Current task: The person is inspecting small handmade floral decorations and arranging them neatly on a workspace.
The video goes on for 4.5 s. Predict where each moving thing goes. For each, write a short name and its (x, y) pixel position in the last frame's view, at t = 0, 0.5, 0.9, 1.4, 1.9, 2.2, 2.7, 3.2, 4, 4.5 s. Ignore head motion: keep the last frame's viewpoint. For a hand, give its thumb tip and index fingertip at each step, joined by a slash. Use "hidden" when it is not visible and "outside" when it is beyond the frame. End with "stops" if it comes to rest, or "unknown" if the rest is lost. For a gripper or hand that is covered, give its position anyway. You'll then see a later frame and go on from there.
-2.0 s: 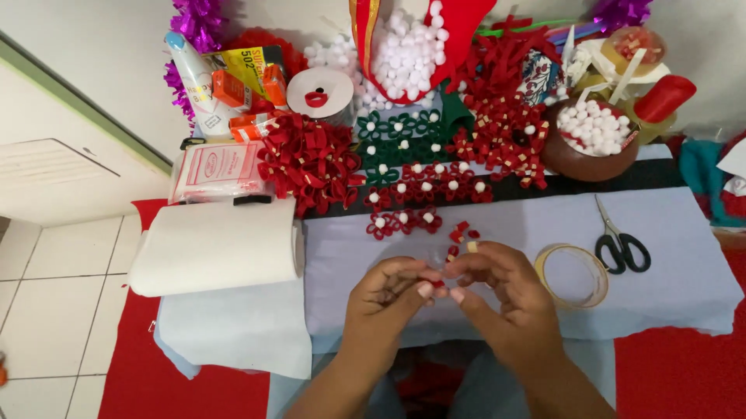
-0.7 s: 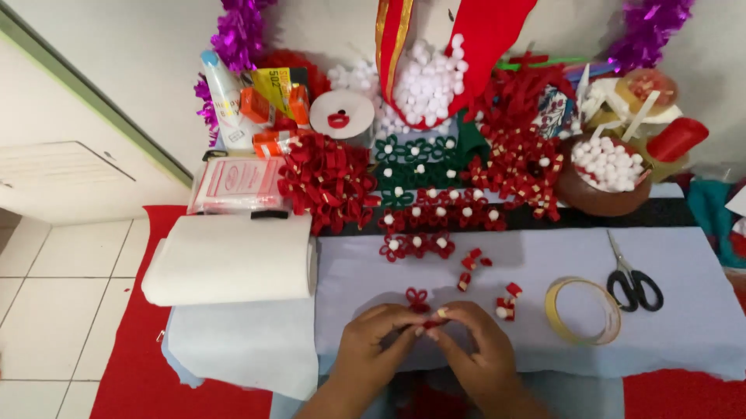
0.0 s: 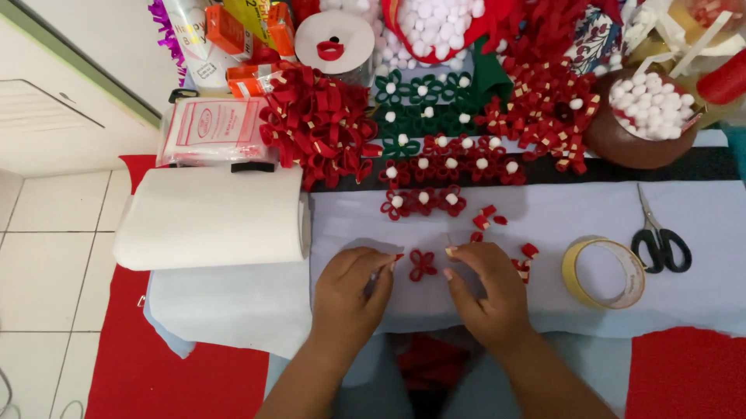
small piece of yellowish tape: (451, 249) (440, 248) (438, 248) (436, 248) (436, 245) (435, 247) (434, 242) (433, 241) (438, 238) (439, 238)
left hand: (387, 263)/(392, 256) (395, 267)/(402, 258) (400, 262)/(406, 249) (397, 263)/(408, 255) (398, 261)/(408, 255) (401, 262)/(410, 258) (404, 270)/(407, 253) (407, 268)/(409, 253) (409, 267)/(411, 247) (406, 265)/(409, 246)
right hand: (450, 271)/(451, 253) (449, 269)/(441, 250) (446, 268)/(441, 250) (444, 267)/(438, 246) (443, 267)/(439, 246) (441, 268)/(437, 248) (445, 264)/(438, 242) (439, 263)/(435, 242) (443, 262)/(439, 240) (448, 260)/(441, 242)

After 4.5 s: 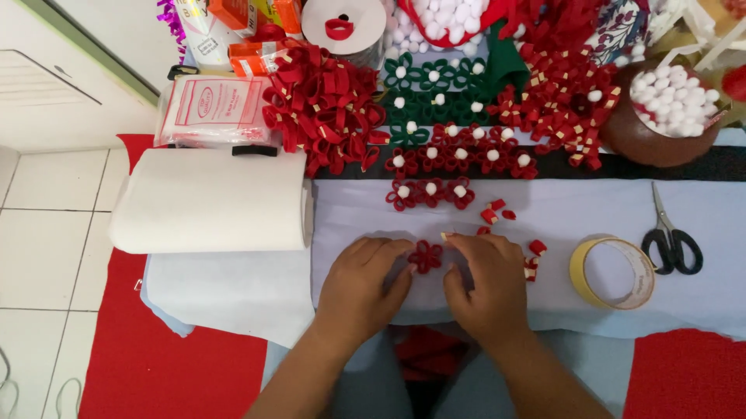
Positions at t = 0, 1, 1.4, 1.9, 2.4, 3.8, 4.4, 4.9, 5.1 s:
small piece of yellowish tape: (445, 235) (448, 235) (440, 237) (440, 237) (441, 236) (496, 180) (480, 161) (481, 151) (474, 155)
left hand: (410, 262)/(414, 243) (402, 251)/(404, 249) (402, 260)/(410, 249) (407, 263)/(418, 250) (412, 267)/(419, 248) (467, 137)/(483, 119) (460, 138)/(472, 126) (479, 148)/(488, 158) (467, 154)/(476, 149)
right hand: (453, 259)/(447, 240) (451, 260)/(448, 238) (445, 263)/(440, 241) (442, 265)/(440, 241) (446, 265)/(444, 242) (502, 209)/(501, 185) (488, 181)/(478, 164) (484, 166)/(474, 166) (475, 169)/(467, 165)

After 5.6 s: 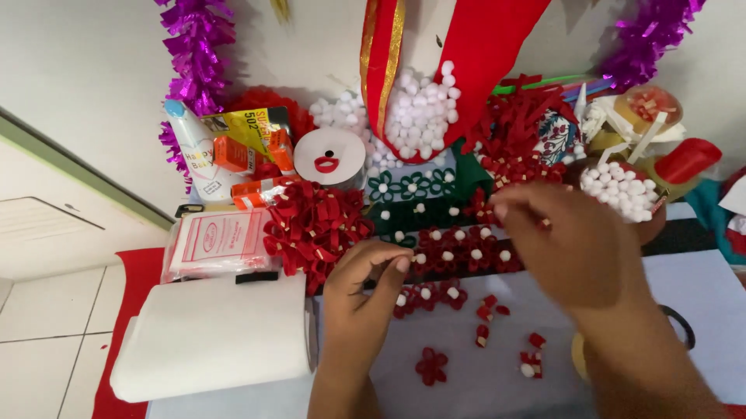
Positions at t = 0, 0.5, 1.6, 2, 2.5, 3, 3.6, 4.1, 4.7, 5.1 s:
small piece of yellowish tape: (413, 258) (413, 258) (349, 241) (358, 240) (363, 241) (367, 244) (401, 252) (488, 269) (495, 267) (500, 264)
small white pom-pom: hidden hidden hidden hidden hidden hidden (480, 222) (511, 263) (501, 262) (501, 259)
left hand: (404, 259)/(415, 254) (405, 257)/(414, 252) (336, 247)/(344, 240) (345, 247)/(355, 240) (352, 248)/(360, 240) (355, 252)/(366, 244) (383, 257)/(397, 246) (464, 291)/(482, 263) (476, 284)/(494, 263) (481, 284)/(495, 260)
right hand: (507, 203)/(494, 200) (403, 137)/(401, 137) (397, 143)/(395, 137) (392, 163)/(390, 159) (396, 161)/(405, 164) (397, 169)/(399, 164) (484, 220)/(470, 222) (521, 259)/(504, 257) (506, 265)/(491, 254) (505, 262)/(494, 254)

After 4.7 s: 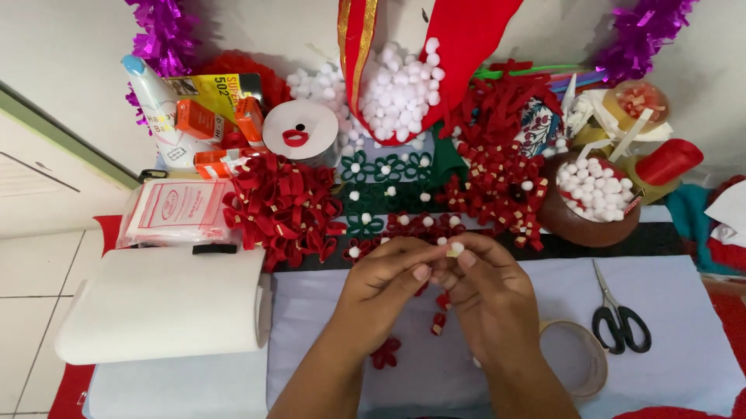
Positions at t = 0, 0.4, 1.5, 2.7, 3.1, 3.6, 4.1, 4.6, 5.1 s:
small white pom-pom: (457, 248) (459, 245) (459, 254) (441, 265) (436, 261) (443, 259) (443, 258) (441, 252) (439, 250)
left hand: (425, 267)/(446, 247) (432, 268)/(448, 244) (439, 273)/(455, 254) (438, 267)/(443, 258) (434, 261)/(438, 257) (438, 264)/(440, 249) (435, 260)/(439, 246) (432, 258)/(442, 243) (431, 255)/(440, 241)
right hand: (465, 252)/(453, 240) (465, 249)/(456, 240) (457, 259)/(465, 257) (436, 268)/(444, 259) (436, 279)/(439, 242) (451, 259)/(443, 243) (448, 264)/(448, 244) (444, 255)/(447, 243) (443, 255)/(441, 249)

